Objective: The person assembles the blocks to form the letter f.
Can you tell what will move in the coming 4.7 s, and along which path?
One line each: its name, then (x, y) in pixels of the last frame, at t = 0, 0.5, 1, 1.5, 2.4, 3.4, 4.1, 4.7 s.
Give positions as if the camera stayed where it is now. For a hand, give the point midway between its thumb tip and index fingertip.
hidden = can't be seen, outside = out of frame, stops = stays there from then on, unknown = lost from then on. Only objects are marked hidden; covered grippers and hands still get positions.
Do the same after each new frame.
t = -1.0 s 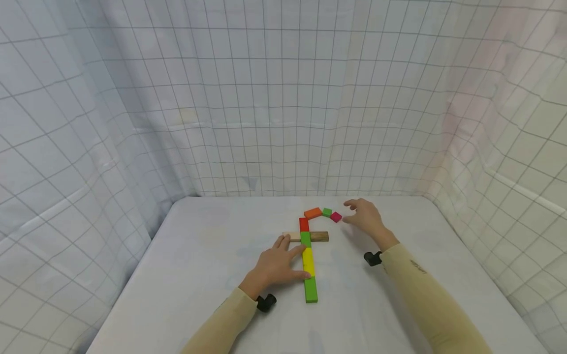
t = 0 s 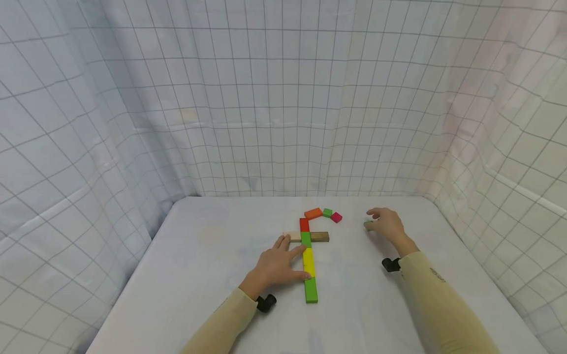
small green block: (369, 225) (369, 225) (370, 226) (369, 226) (367, 227) (362, 227) (355, 226) (349, 224)
right hand: (357, 219) (358, 223) (359, 225) (359, 226) (356, 227) (351, 228) (346, 227) (340, 226)

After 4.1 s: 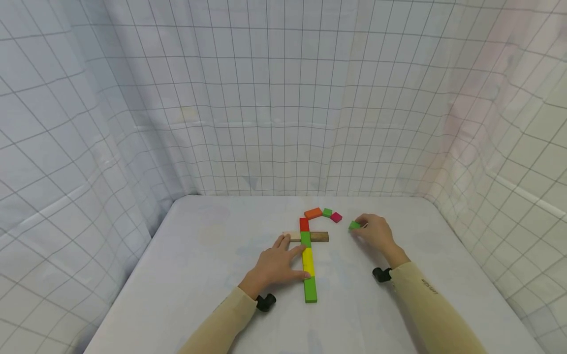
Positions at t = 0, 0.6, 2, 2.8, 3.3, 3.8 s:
small green block: (354, 226) (349, 224) (344, 222) stops
right hand: (345, 227) (339, 226) (334, 224) stops

